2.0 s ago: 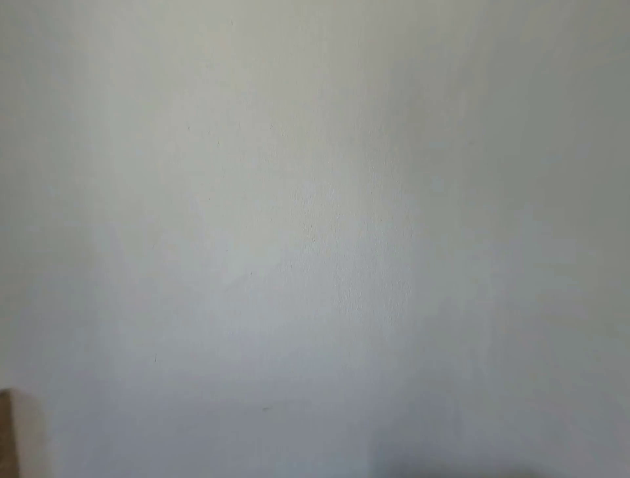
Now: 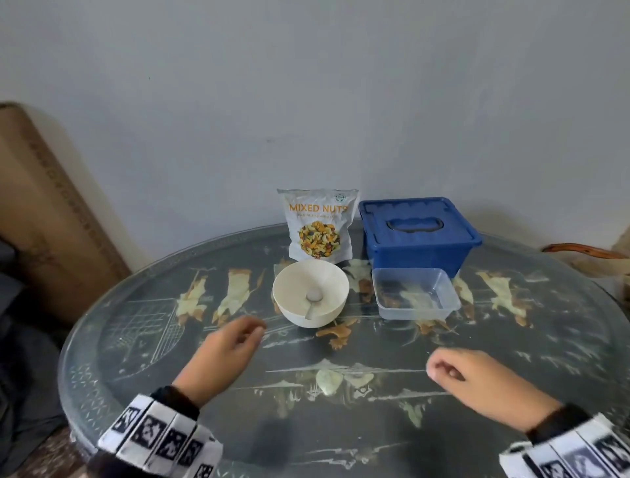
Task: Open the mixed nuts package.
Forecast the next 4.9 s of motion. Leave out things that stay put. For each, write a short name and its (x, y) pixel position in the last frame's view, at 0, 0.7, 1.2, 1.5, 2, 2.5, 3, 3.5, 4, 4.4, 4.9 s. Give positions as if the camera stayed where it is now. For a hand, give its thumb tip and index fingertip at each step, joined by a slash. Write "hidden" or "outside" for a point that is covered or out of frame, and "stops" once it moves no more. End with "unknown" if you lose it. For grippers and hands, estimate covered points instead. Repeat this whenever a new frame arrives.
white mixed nuts pouch: (318, 226) (318, 223) (319, 195) (330, 163) (366, 301) (370, 361) (367, 377) (362, 381) (362, 384) (359, 381) (359, 361)

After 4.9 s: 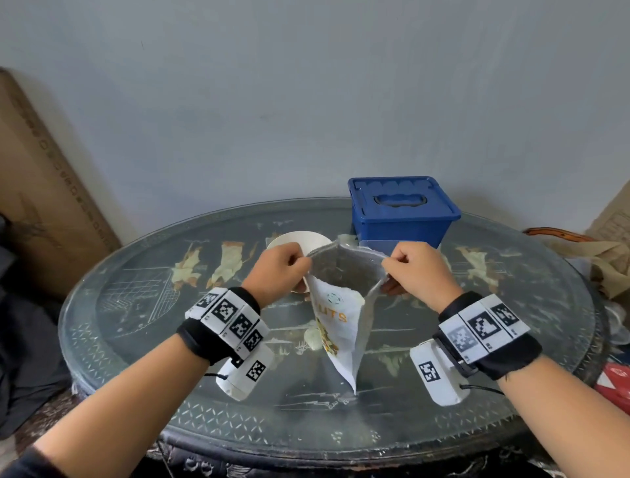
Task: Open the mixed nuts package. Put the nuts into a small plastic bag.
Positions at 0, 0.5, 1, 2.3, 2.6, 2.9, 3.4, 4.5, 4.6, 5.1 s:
white mixed nuts pouch: (343, 310) (341, 309) (354, 301) (349, 317) (350, 321) (338, 314) (343, 330) (333, 332) (331, 333) (331, 339)
left hand: (302, 259)/(300, 270) (329, 246)/(328, 217) (325, 261)/(321, 268) (313, 301)/(324, 296) (316, 305)/(332, 296) (314, 293)/(317, 285) (325, 299)/(336, 296) (315, 312)/(299, 316) (307, 312)/(292, 318) (331, 339)/(315, 333)
right hand: (386, 260)/(390, 270) (360, 260)/(379, 284) (375, 247)/(394, 261) (386, 289)/(378, 281) (376, 297)/(364, 280) (354, 300)/(353, 289) (371, 280)/(363, 290) (357, 314)/(353, 303) (359, 322)/(356, 310) (335, 315)/(354, 323)

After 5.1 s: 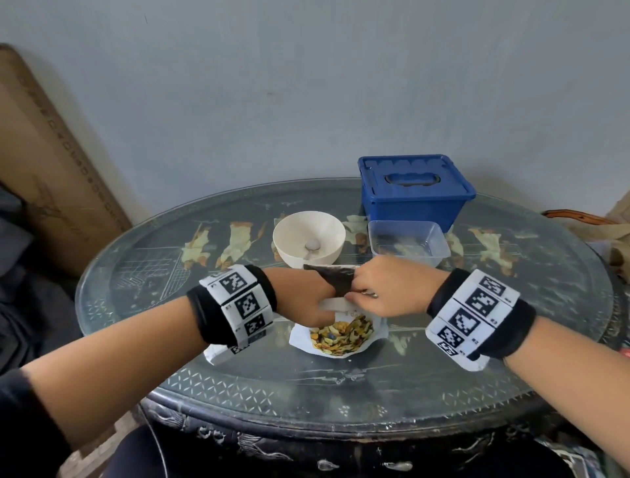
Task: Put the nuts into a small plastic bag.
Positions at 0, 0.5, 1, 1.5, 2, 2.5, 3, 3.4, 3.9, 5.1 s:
white mixed nuts pouch: (340, 315) (338, 311) (342, 315) (338, 314) (341, 313) (349, 315) (346, 310) (344, 317) (345, 321) (346, 327)
left hand: (339, 316)/(324, 310) (325, 305)/(320, 300) (328, 319)/(324, 310) (304, 301)/(300, 304) (310, 310)/(303, 310) (311, 317)/(310, 309) (310, 302)/(305, 305) (318, 313)/(315, 313) (323, 285)/(322, 282) (330, 288)/(342, 278)
right hand: (344, 292)/(363, 301) (358, 297)/(365, 303) (360, 302)/(360, 295) (362, 299)/(367, 302) (376, 318)/(373, 315) (368, 311)/(383, 316) (367, 308)/(384, 309) (359, 317)/(368, 317) (373, 282)/(373, 283) (354, 288)/(358, 292)

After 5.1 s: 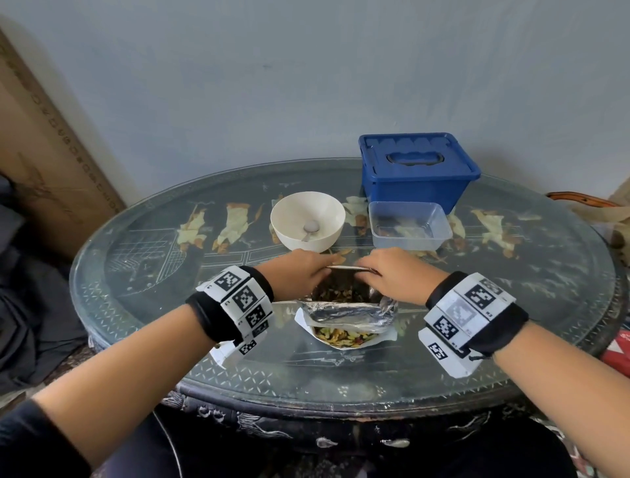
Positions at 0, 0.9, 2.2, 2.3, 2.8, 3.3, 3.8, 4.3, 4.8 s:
left hand: (330, 269)/(342, 259) (330, 300)/(327, 294) (325, 293)/(323, 292) (324, 293)/(321, 292) (331, 287)/(334, 274) (316, 267)/(318, 272) (327, 277)/(313, 289) (325, 301)/(310, 283) (313, 273)/(313, 279)
right hand: (354, 270)/(358, 273) (373, 300)/(391, 303) (366, 296)/(383, 303) (365, 297)/(381, 304) (362, 301)/(354, 289) (365, 270)/(365, 273) (365, 273)/(367, 285) (333, 281)/(337, 272) (362, 268)/(364, 280)

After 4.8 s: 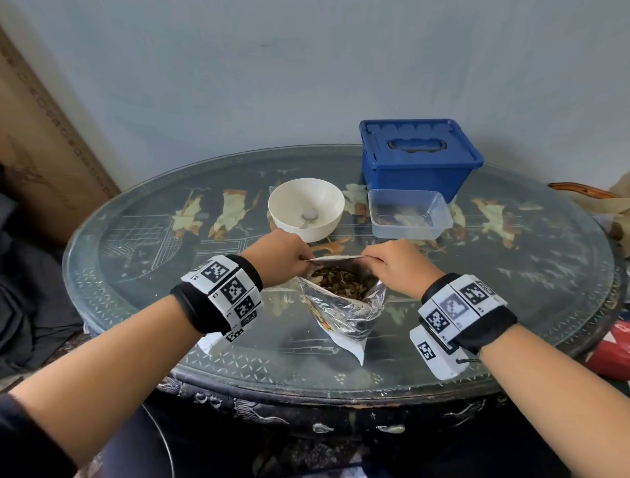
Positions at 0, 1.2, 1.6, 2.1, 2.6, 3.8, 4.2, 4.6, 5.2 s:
white mixed nuts pouch: (344, 304) (333, 290) (328, 291) (329, 285) (333, 292) (331, 295) (324, 297) (329, 295) (330, 290)
left hand: (311, 261)/(311, 267) (313, 270)/(301, 271) (327, 281)/(340, 271) (302, 294)/(310, 289) (291, 294)/(292, 295) (306, 307)/(295, 310) (314, 263)/(316, 244) (313, 256)/(306, 261) (310, 254)/(297, 237)
right hand: (361, 256)/(363, 269) (366, 287)/(387, 304) (368, 279)/(363, 275) (367, 275)/(360, 276) (366, 274)/(367, 284) (361, 294)/(362, 295) (352, 273)/(338, 273) (350, 251)/(354, 257) (355, 257)/(357, 243)

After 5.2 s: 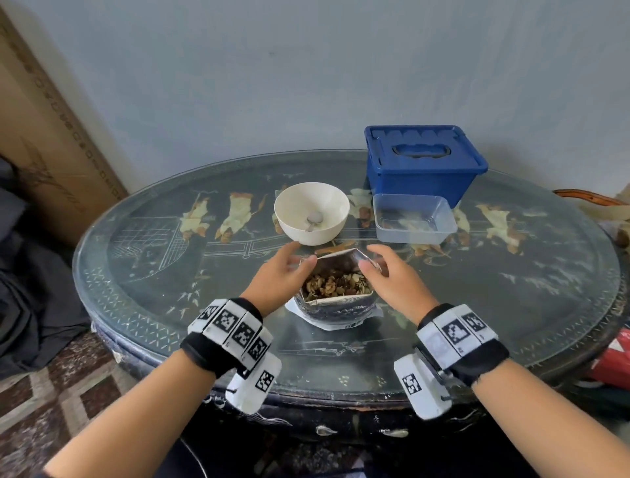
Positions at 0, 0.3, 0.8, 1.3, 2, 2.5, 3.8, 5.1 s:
white mixed nuts pouch: (336, 291) (338, 287) (381, 234) (381, 235) (364, 243) stops
white bowl: (311, 213) (311, 213) (311, 213) (311, 213) (311, 213) (311, 210) (296, 260) (297, 264)
metal spoon: (313, 221) (313, 221) (313, 221) (313, 221) (313, 221) (313, 221) (328, 219) (377, 239)
left hand: (316, 256)/(303, 240) (316, 256)/(318, 249) (364, 217)/(359, 206) (364, 219)/(357, 216) (272, 229)/(279, 230) (289, 216)/(266, 199) (275, 258)/(268, 238) (296, 222)/(302, 225)
right hand: (359, 260)/(362, 246) (358, 262)/(347, 257) (402, 215)/(393, 203) (401, 215)/(397, 207) (355, 192)/(356, 177) (302, 233)/(311, 212) (380, 189)/(372, 183) (403, 212)/(405, 202)

